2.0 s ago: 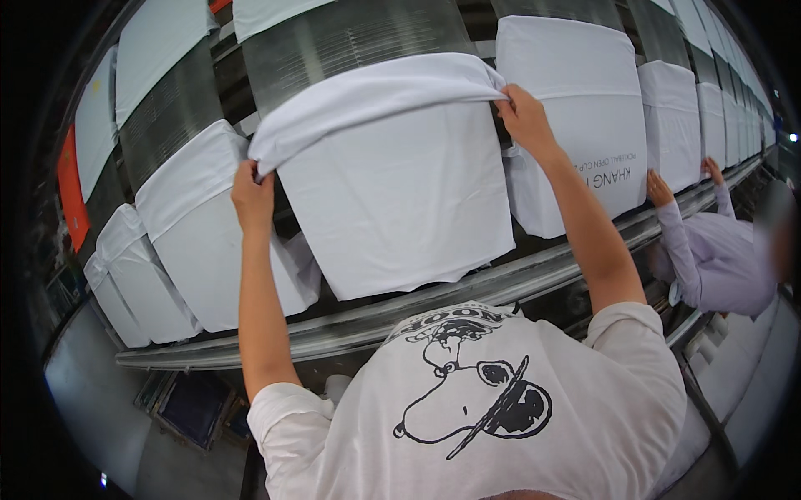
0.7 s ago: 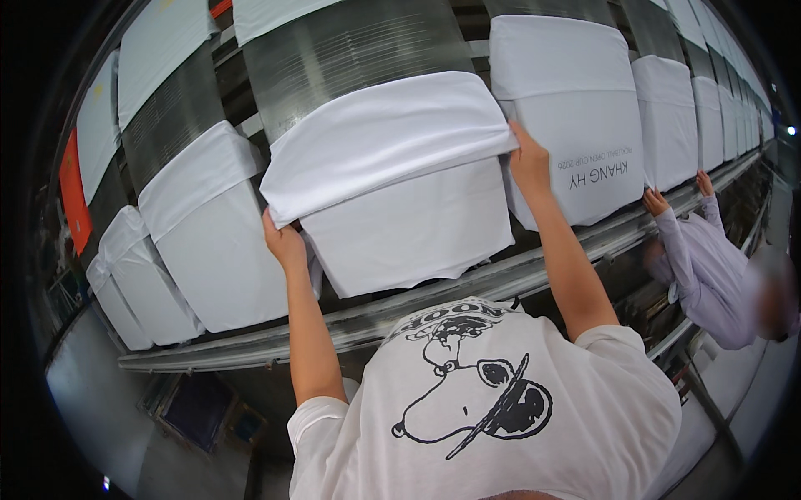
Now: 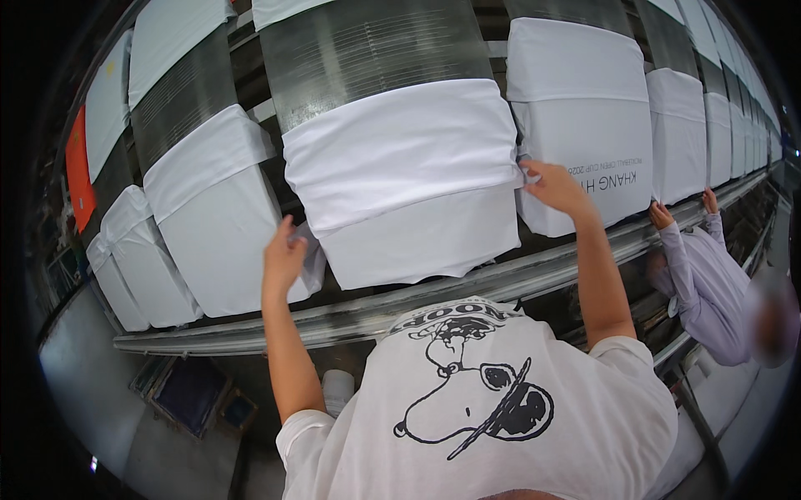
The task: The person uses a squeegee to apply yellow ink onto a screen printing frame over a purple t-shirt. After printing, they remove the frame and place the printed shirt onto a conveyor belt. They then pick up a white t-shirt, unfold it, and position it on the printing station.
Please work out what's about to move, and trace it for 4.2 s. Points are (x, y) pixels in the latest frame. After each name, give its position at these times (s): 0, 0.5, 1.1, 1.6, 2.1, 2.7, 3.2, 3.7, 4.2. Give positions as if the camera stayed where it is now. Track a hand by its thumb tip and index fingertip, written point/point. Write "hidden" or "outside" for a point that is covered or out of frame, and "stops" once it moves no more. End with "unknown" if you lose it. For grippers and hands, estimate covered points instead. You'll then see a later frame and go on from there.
plain white t-shirt: (407, 187) (407, 187) (411, 185) (403, 175) (402, 172) (402, 169) (400, 169) (389, 151) (373, 140)
left hand: (296, 233)/(289, 214) (286, 158)/(285, 155) (286, 144)/(285, 143) (269, 101)/(270, 103) (276, 91)/(273, 85) (262, 87)/(259, 85) (297, 203)/(297, 204) (326, 262)/(315, 254) (310, 258)/(301, 249)
right hand: (532, 180)/(527, 161) (502, 110)/(503, 106) (491, 115)/(493, 112) (483, 47)/(486, 50) (473, 40)/(481, 41) (476, 30)/(479, 35) (522, 158)/(522, 146) (505, 211)/(505, 194) (475, 164)/(471, 168)

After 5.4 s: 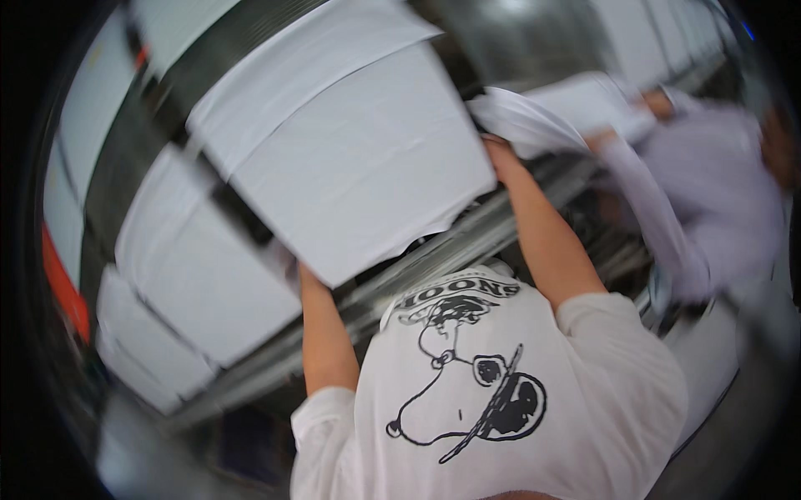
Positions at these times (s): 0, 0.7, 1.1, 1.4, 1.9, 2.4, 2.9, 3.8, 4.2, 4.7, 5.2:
plain white t-shirt: (350, 144) (362, 146) (368, 157) (361, 164) (336, 171) (320, 164) (326, 166) (327, 163) (327, 168) (325, 163) (330, 174)
left hand: (313, 226)/(327, 216) (287, 259)/(305, 245) (306, 251)/(316, 255) (294, 258)/(313, 259) (383, 256)/(371, 245) (361, 243)/(359, 234) (370, 250)/(370, 244) (377, 253)/(374, 252) (380, 250)/(371, 244) (375, 217)/(357, 188) (347, 171)/(328, 135)
right hand: (471, 133)/(463, 136) (460, 138)/(451, 141) (470, 136)/(464, 136) (476, 123)/(470, 130) (414, 246)/(411, 228) (380, 217)/(376, 214) (395, 227)/(393, 226) (410, 228)/(407, 225) (410, 227)/(409, 225) (415, 233)/(415, 231) (422, 237)/(423, 232)

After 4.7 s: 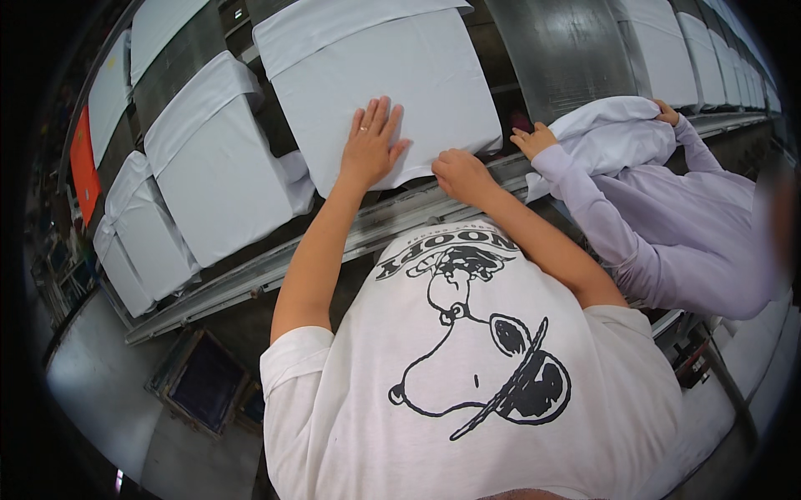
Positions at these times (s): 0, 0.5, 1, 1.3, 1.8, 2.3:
left hand: (408, 144)/(401, 111) (398, 92)/(393, 55) (439, 201)/(445, 170) (383, 162)/(368, 133) (375, 196)/(358, 165) (319, 173)/(343, 177)
right hand: (441, 177)/(441, 174) (446, 180)/(450, 176) (453, 169)/(454, 166) (408, 161)/(406, 138) (413, 95)/(429, 62) (408, 33)/(433, 5)

